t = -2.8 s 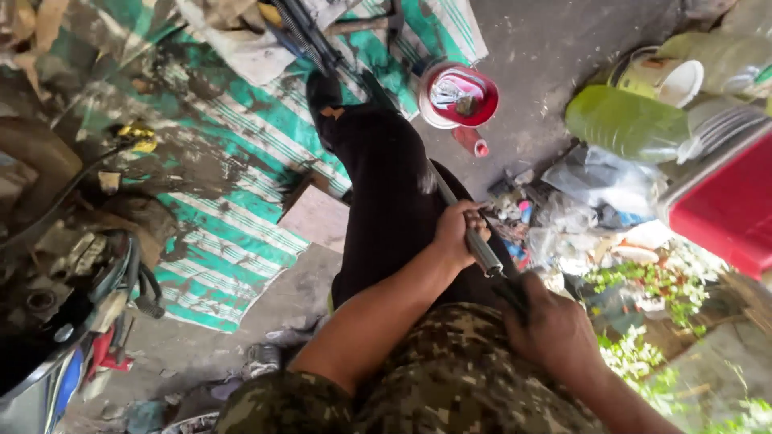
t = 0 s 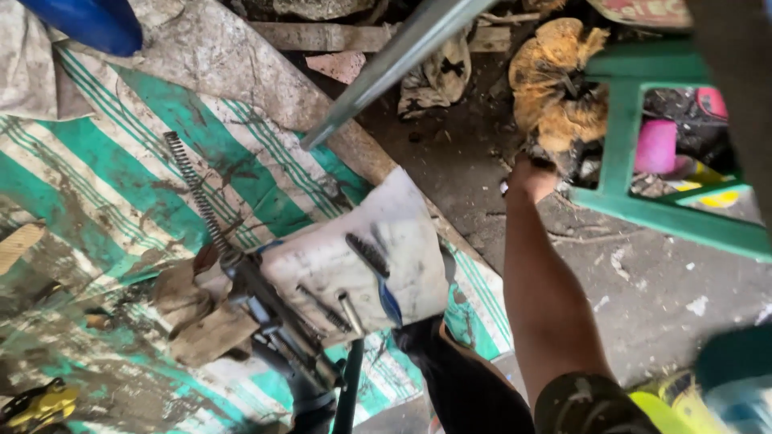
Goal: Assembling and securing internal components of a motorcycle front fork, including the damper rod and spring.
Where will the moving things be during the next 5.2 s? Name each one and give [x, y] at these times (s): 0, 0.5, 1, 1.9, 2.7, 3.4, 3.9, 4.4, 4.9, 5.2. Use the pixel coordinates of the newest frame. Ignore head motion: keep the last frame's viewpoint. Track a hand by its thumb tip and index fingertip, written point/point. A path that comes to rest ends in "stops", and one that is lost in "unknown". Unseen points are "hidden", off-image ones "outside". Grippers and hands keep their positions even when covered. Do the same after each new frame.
right hand: [529, 158]/[525, 162] outside outside unknown

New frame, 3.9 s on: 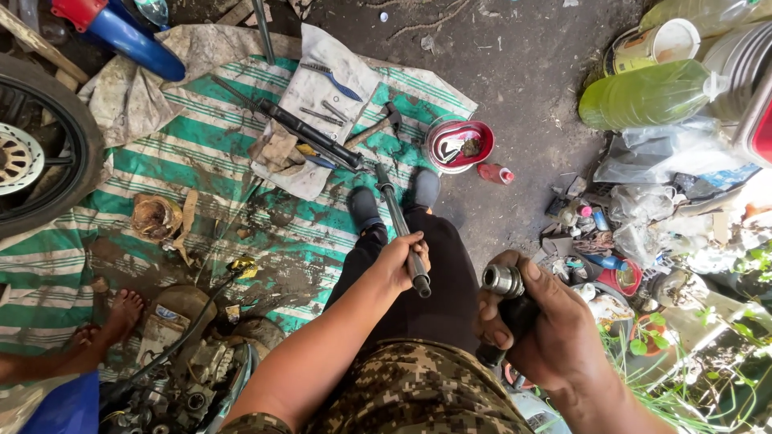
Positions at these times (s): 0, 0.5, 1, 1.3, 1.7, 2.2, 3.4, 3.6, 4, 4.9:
chrome fork inner tube: [399, 227] [401, 222] [399, 219] [398, 219] [398, 218] [397, 217] [426, 190] [429, 189] [429, 186] [426, 180]
black deep socket: [509, 325] [509, 324] [520, 319] [539, 304] [538, 307] [537, 310] [501, 204] [500, 220] [502, 197] [516, 243]
silver fork cap bolt: [502, 280] [500, 276] [500, 286] [499, 289] [496, 293] [492, 293] [483, 197] [489, 202] [491, 190] [501, 233]
left hand: [423, 231]/[421, 240] [424, 230]/[420, 235] [424, 228]/[419, 233] [424, 229]/[419, 233] [423, 229]/[418, 233] [421, 226]/[417, 229] [439, 175]/[447, 181] [443, 178]/[452, 182] [432, 167]/[436, 175] [427, 162]/[427, 166]
right hand: [529, 266]/[495, 266] [527, 278]/[508, 261] [524, 306]/[509, 275] [505, 314]/[507, 276] [490, 325]/[503, 288] [484, 327]/[501, 301] [468, 214]/[465, 201] [466, 221]/[475, 206] [488, 190]/[486, 184] [369, 216]/[349, 220]

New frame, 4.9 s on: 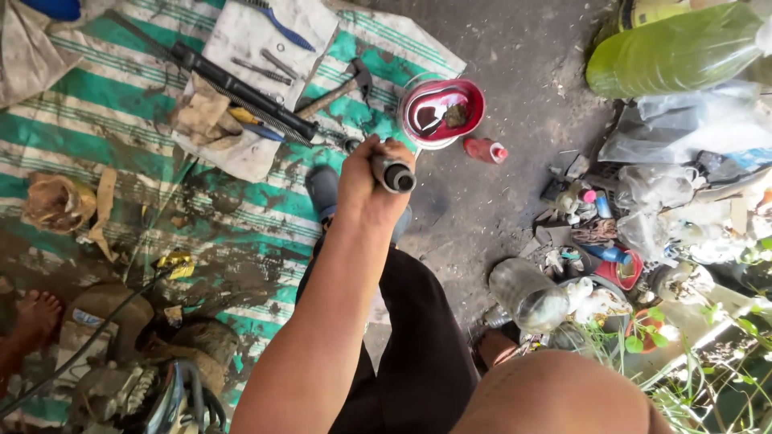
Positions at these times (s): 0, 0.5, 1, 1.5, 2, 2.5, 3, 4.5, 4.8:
chrome fork inner tube: [380, 165] [385, 207] [385, 213] [375, 217] [378, 245] [398, 248] stops
black deep socket: [507, 280] [523, 342] [504, 347] [479, 352] [520, 365] [474, 329] [478, 349] [481, 334] [487, 339]
silver fork cap bolt: [481, 262] [490, 317] [470, 317] [448, 327] [484, 344] [451, 313] [451, 329] [458, 320] [462, 329]
left hand: [381, 139]/[380, 144] [412, 200]/[410, 209] [428, 221]/[430, 228] [421, 225]/[419, 235] [431, 274]/[440, 275] [459, 278]/[458, 285] [465, 288]/[463, 293] [468, 288]/[458, 293] [467, 293]/[455, 296]

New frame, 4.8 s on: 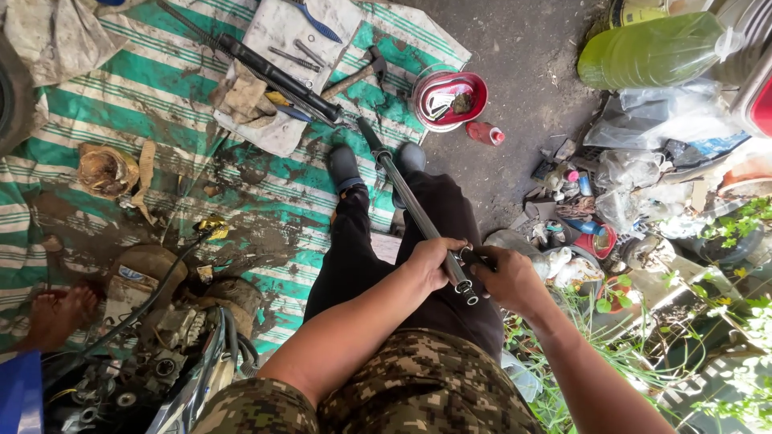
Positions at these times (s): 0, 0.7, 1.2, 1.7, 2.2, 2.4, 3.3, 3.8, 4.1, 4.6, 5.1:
black deep socket: [484, 260] [476, 260] [466, 261] [461, 263] [509, 301] [507, 314] [504, 298] [500, 299] [497, 300] [493, 297] [490, 286]
silver fork cap bolt: [467, 254] [459, 258] [469, 267] [481, 278] [494, 289] [494, 298] [491, 283] [487, 284] [484, 283] [480, 281] [478, 273]
left hand: [468, 240]/[457, 244] [460, 245]/[447, 250] [458, 246]/[445, 252] [455, 242]/[442, 251] [464, 225]/[463, 231] [465, 215]/[463, 219] stops
right hand: [469, 270]/[466, 258] [472, 266]/[467, 263] [461, 279]/[466, 270] [455, 277]/[453, 263] [499, 305]/[497, 290] [503, 324]/[505, 302] [501, 309]/[498, 290] [498, 309]/[497, 284] [492, 308]/[492, 286] [490, 306]/[488, 290] [483, 292]/[484, 280]

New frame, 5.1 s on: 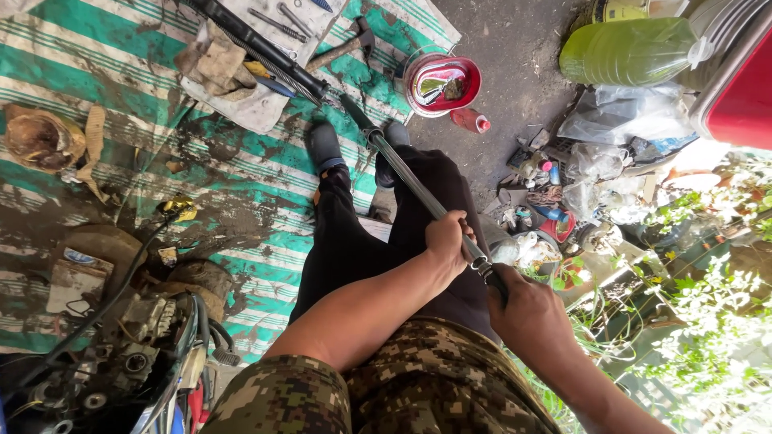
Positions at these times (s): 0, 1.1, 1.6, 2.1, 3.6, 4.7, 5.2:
chrome fork inner tube: [416, 188] [417, 179] [418, 178] [404, 181] [377, 168] [375, 175] [399, 172]
black deep socket: [497, 286] [492, 267] [497, 264] [483, 271] [445, 283] [434, 274] [467, 261]
silver fork cap bolt: [486, 272] hidden hidden hidden [434, 269] [426, 261] [439, 261]
left hand: [464, 214]/[462, 218] [472, 205]/[468, 215] [474, 211]/[468, 218] [459, 212]/[451, 221] [421, 211]/[410, 214] [419, 211]/[409, 224] [448, 205]/[440, 214]
right hand: [492, 292]/[491, 279] [483, 272]/[492, 263] [480, 275]/[495, 281] [472, 267]/[486, 281] [442, 260]/[428, 280] [428, 270]/[434, 294] [453, 267]/[466, 281]

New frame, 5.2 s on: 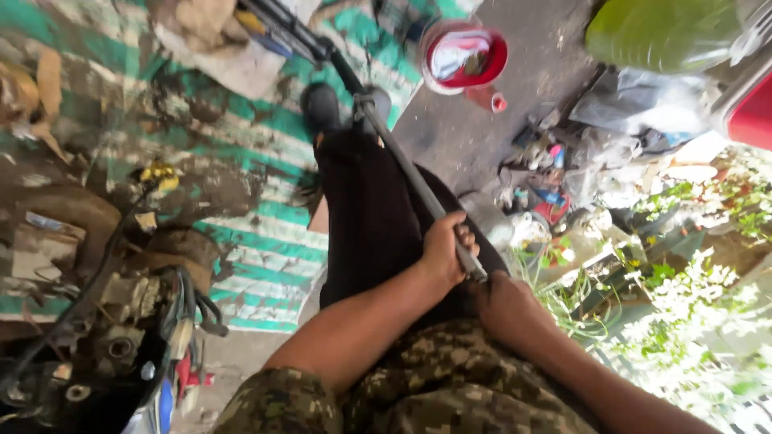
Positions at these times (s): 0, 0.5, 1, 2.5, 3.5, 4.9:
chrome fork inner tube: [413, 178] [409, 172] [377, 162] [397, 127] outside outside
black deep socket: [485, 289] [485, 306] [548, 324] hidden outside hidden
silver fork cap bolt: [455, 288] [465, 284] [405, 260] [404, 163] hidden outside
left hand: [464, 220]/[455, 228] [455, 208]/[442, 221] [404, 193]/[406, 197] [454, 169]/[430, 169] [403, 3]/[399, 6] outside
right hand: [470, 296]/[481, 310] [483, 303]/[497, 306] [531, 325]/[533, 316] [392, 133]/[391, 127] outside [446, 159]/[439, 160]

